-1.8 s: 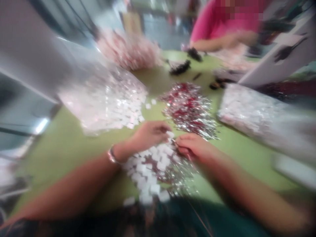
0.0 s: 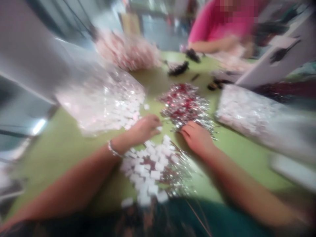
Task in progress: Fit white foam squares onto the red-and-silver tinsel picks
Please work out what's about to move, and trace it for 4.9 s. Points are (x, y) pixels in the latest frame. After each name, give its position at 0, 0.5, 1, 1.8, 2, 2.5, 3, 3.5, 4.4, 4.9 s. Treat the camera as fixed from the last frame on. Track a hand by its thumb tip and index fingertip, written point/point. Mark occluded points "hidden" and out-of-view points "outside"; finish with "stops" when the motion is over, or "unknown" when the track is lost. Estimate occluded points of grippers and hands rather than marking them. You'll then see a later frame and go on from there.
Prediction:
white foam square: (159, 128) (158, 123) (164, 129) (168, 137) (168, 139) (167, 136) (169, 139) stops
white foam square: (146, 107) (146, 107) (146, 107) (146, 107) (146, 107) (146, 107) (146, 107) (153, 114) (166, 131) (167, 132)
red-and-silver tinsel pick: hidden (179, 128) (179, 132) (177, 136) (176, 137) (180, 139) (179, 142) hidden hidden hidden
red-and-silver tinsel pick: hidden hidden hidden hidden hidden hidden hidden hidden (180, 136) (185, 131)
left hand: (159, 130)/(163, 127) (161, 126)/(162, 122) (165, 132)/(165, 125) (168, 141)/(169, 135) (167, 141)/(170, 137) (168, 139)/(169, 134) (166, 133)/(170, 125) (147, 116)/(153, 116) (166, 131)/(167, 127) (167, 130)/(167, 128)
right hand: (183, 130)/(183, 134) (181, 132)/(180, 134) (181, 132)/(179, 135) (177, 137)/(176, 141) (176, 138)/(175, 143) (176, 138)/(177, 146) (173, 143)/(176, 152) (178, 134)/(177, 135) (178, 135)/(174, 137) (181, 134)/(180, 140)

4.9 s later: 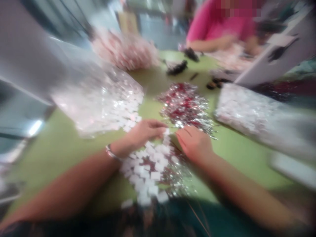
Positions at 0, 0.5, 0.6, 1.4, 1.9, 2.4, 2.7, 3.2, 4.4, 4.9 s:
white foam square: hidden hidden hidden hidden hidden (170, 131) (165, 127) (170, 133) (172, 141) (172, 141)
white foam square: hidden hidden hidden hidden hidden hidden hidden hidden (150, 119) (165, 127)
red-and-silver tinsel pick: (184, 131) (175, 138) (174, 141) hidden hidden hidden hidden hidden hidden hidden
red-and-silver tinsel pick: hidden hidden hidden (191, 131) (189, 128) (183, 132) (183, 134) (183, 136) hidden hidden
red-and-silver tinsel pick: hidden hidden hidden hidden hidden hidden hidden hidden (187, 132) (183, 137)
left hand: (166, 130)/(166, 128) (169, 134)/(168, 134) (170, 135)/(170, 136) (145, 120)/(149, 120) (182, 157)/(182, 157) (170, 132)/(171, 133) (164, 125)/(166, 122) (169, 131)/(168, 133) (149, 120)/(150, 120) (165, 127)/(164, 126)
right hand: (181, 134)/(180, 140) (174, 138)/(173, 143) (174, 139)/(173, 144) (193, 132)/(192, 134) (190, 129)/(190, 132) (182, 135)/(181, 139) (178, 137)/(178, 143) (181, 135)/(180, 139) (187, 132)/(187, 135) (181, 137)/(182, 140)

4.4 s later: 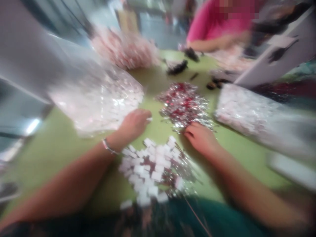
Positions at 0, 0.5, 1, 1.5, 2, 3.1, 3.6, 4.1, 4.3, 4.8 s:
white foam square: (150, 119) (165, 127) (165, 130) (167, 134) (167, 134) (172, 141) stops
white foam square: hidden hidden hidden hidden hidden hidden (156, 127) (164, 130) stops
red-and-silver tinsel pick: (187, 132) (183, 137) (181, 140) (182, 145) (183, 141) (178, 156) hidden hidden hidden hidden
left hand: (149, 120)/(149, 120) (165, 127)/(164, 126) (164, 128)/(165, 127) (167, 133)/(167, 132) (166, 131)/(167, 132) (149, 127)/(140, 127) (155, 128)/(158, 126) (167, 134)/(167, 128) (166, 134)/(167, 126) (165, 126)/(163, 125)
right hand: (187, 132)/(187, 135) (181, 137)/(182, 140) (180, 139)/(176, 141) (177, 144)/(181, 151) (179, 143)/(180, 150) (173, 153)/(172, 156) (186, 132)/(185, 135) (182, 135)/(178, 137) (182, 135)/(178, 137) (180, 138)/(181, 146)

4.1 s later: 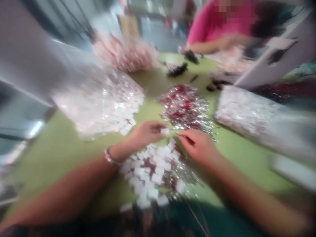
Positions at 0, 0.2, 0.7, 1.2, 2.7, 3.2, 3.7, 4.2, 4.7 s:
white foam square: (164, 132) (164, 131) (162, 131) (166, 132) (170, 136) (171, 137) (172, 142) (172, 142) hidden
white foam square: hidden hidden hidden hidden hidden hidden hidden (157, 128) (168, 137)
red-and-silver tinsel pick: (184, 136) (186, 136) (184, 138) (180, 143) (178, 143) (178, 143) hidden hidden hidden
red-and-silver tinsel pick: hidden hidden hidden hidden hidden hidden (186, 133) (183, 136) (186, 140)
left hand: (167, 136)/(167, 129) (166, 135)/(167, 128) (165, 128)/(163, 127) (166, 130)/(167, 127) (173, 138)/(170, 138) (174, 137)/(171, 136) (142, 123)/(142, 124) (157, 130)/(161, 128) (168, 140)/(170, 135)
right hand: (182, 137)/(178, 139) (183, 137)/(178, 139) (180, 140)/(181, 148) (176, 144)/(183, 155) (175, 144)/(179, 151) (176, 142)/(177, 149) (185, 136)/(183, 139) (181, 137)/(181, 140) (181, 138)/(177, 139)

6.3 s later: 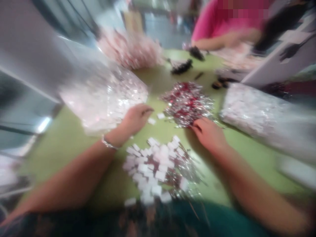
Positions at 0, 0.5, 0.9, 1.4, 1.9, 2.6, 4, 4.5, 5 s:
white foam square: (152, 121) (152, 121) (160, 120) (169, 128) (171, 130) (172, 133) hidden hidden hidden
white foam square: (161, 116) (161, 116) (161, 116) (161, 116) (161, 116) (161, 116) (160, 120) (170, 131) (172, 133)
red-and-silver tinsel pick: (193, 126) (197, 129) (201, 128) (195, 128) (188, 135) (189, 131) hidden hidden hidden
red-and-silver tinsel pick: hidden hidden hidden hidden hidden hidden (188, 134) (185, 139) (184, 139)
left hand: (151, 113)/(154, 112) (155, 125)/(154, 121) (162, 124)/(163, 119) (169, 129)/(169, 125) (171, 130)/(171, 126) (174, 136)/(173, 132) (159, 120)/(163, 119) (173, 126)/(171, 127) (174, 128)/(171, 130)
right hand: (194, 127)/(194, 129) (196, 130)/(197, 133) (201, 129)/(200, 132) (195, 129)/(193, 131) (187, 135)/(183, 135) (185, 135)/(184, 138) (187, 135)/(185, 139) (180, 138)/(180, 142) (183, 137)/(181, 140)

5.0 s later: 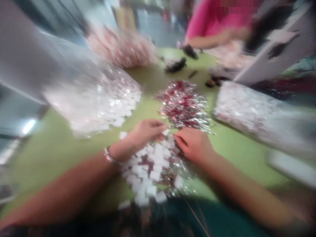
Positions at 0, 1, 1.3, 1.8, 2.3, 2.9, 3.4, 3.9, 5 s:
white foam square: (166, 132) (170, 138) (172, 138) (172, 138) (172, 138) hidden hidden hidden hidden
white foam square: (123, 136) (123, 136) (130, 133) (139, 129) (146, 126) (165, 130) (168, 133) (169, 133) (171, 138)
red-and-silver tinsel pick: (178, 138) (178, 143) (179, 149) hidden hidden hidden hidden hidden hidden
red-and-silver tinsel pick: hidden hidden hidden (185, 131) (187, 128) (181, 133) (184, 131) (178, 136) hidden
left hand: (168, 128)/(166, 129) (171, 139)/(168, 141) (159, 132)/(159, 130) (132, 128)/(131, 131) (148, 128)/(147, 127) (167, 132)/(169, 128) (169, 134)/(170, 131) (167, 132)/(169, 130) (134, 107)/(137, 106)
right hand: (177, 136)/(176, 139) (173, 142)/(178, 150) (168, 152)/(173, 160) (186, 133)/(187, 135) (187, 128)/(187, 131) (179, 135)/(174, 136) (180, 134)/(176, 139) (175, 136)/(176, 140) (181, 129)/(182, 131)

